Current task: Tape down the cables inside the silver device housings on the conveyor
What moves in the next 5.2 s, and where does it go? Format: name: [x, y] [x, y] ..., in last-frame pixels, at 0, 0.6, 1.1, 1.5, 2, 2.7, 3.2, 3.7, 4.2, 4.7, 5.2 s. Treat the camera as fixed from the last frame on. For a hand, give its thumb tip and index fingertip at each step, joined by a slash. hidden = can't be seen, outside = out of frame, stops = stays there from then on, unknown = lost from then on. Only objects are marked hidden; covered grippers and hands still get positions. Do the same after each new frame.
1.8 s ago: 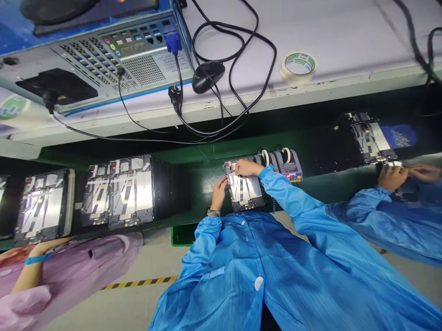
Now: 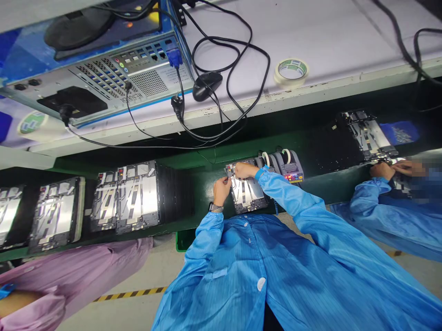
left hand: [230, 179]/[230, 178] [230, 180]/[230, 179] [227, 179]/[226, 178] [253, 198]/[250, 183] [253, 196]/[251, 182] [253, 196]/[250, 181] [253, 196]/[250, 182] [248, 193]/[247, 182] [232, 178]/[229, 174] [229, 179]/[230, 174] [228, 179]/[231, 174]
right hand: [238, 178]/[240, 179] [241, 182]/[240, 180] [245, 177]/[248, 178] [246, 175]/[250, 178] [246, 174]/[250, 178] [249, 174]/[248, 174] [247, 174]/[249, 175] [239, 175]/[248, 171] [235, 177]/[244, 171] [232, 179]/[240, 173] [230, 180]/[238, 181]

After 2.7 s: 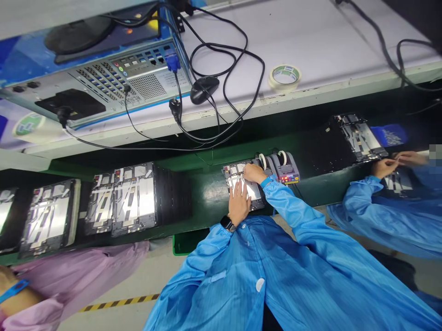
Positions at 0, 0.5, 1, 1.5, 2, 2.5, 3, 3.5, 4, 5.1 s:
left hand: [250, 197]/[247, 182] [250, 197]/[247, 183] [246, 194]/[244, 183] [230, 179]/[227, 175] [227, 180]/[227, 175] [226, 180]/[229, 176] [227, 179]/[228, 176] [227, 179]/[230, 177] [231, 179]/[226, 176] [233, 178]/[228, 177]
right hand: [246, 175]/[245, 175] [244, 175]/[246, 176] [237, 177]/[246, 172] [233, 178]/[241, 172] [230, 180]/[237, 174] [228, 181]/[235, 182] [230, 178]/[236, 183] [253, 171]/[254, 173] [246, 172]/[255, 176] [246, 174]/[255, 175]

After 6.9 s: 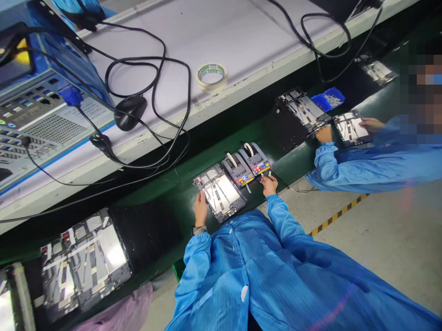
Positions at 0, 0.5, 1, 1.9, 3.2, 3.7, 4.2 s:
strip of white tape: [262, 176] [270, 181] [240, 172] [226, 165] [212, 173] stops
strip of white tape: [269, 174] [280, 178] [248, 162] [230, 154] [211, 158] [205, 161] [205, 160]
left hand: [201, 193]/[205, 193] [196, 195]/[192, 192] [222, 175]/[215, 169] [217, 174]/[219, 175] [217, 175]/[209, 169] stops
right hand: [261, 175]/[269, 177] [272, 181]/[281, 180] [244, 173]/[250, 165] [226, 168]/[231, 157] [222, 170]/[212, 160] [222, 173]/[208, 163] [216, 176]/[207, 160]

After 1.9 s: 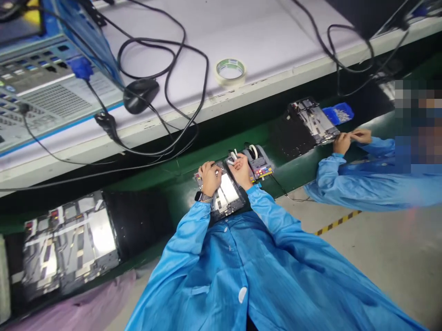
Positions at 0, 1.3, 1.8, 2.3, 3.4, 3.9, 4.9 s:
strip of white tape: [231, 163] [215, 169] [214, 168] [214, 169] hidden hidden hidden
strip of white tape: [235, 153] [216, 154] [210, 156] [210, 155] [191, 170] [187, 172] [200, 189]
left hand: [220, 171]/[221, 172] [219, 172]/[212, 165] [219, 172]/[212, 166] [220, 172]/[212, 166] [196, 185]/[194, 180] [199, 184]/[196, 181] [199, 183]/[193, 176]
right hand: [229, 166]/[236, 155] [226, 167]/[217, 156] [224, 170]/[212, 158] [218, 173]/[211, 155] [205, 181]/[194, 170] [203, 178]/[189, 173] [205, 189]/[201, 184]

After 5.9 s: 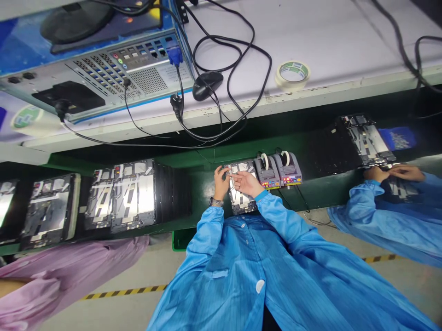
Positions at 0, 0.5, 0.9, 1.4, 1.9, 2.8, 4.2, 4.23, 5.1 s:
silver device housing: [243, 188] [243, 188] [243, 188] [246, 186] [217, 196] [206, 191] stops
strip of white tape: hidden hidden hidden hidden hidden [271, 194] [231, 178] stops
right hand: [237, 174]/[232, 175] [240, 179]/[232, 174] [243, 180]/[235, 175] [259, 197]/[261, 188] [228, 215]/[228, 198] [270, 192]/[271, 193] [239, 181]/[240, 183] stops

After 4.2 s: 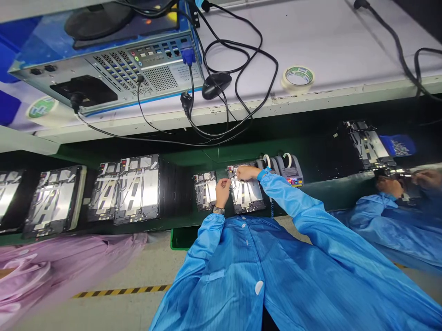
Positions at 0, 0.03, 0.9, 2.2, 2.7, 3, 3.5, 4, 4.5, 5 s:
strip of white tape: [233, 177] [233, 177] [235, 177] [240, 177] [241, 177] [244, 178] hidden hidden hidden hidden
right hand: [241, 180]/[242, 182] [241, 180]/[242, 182] [241, 183]/[245, 180] [249, 176]/[249, 177] [247, 177]/[254, 174] [255, 177]/[260, 179] [293, 196]/[294, 198] [291, 190]/[291, 191] stops

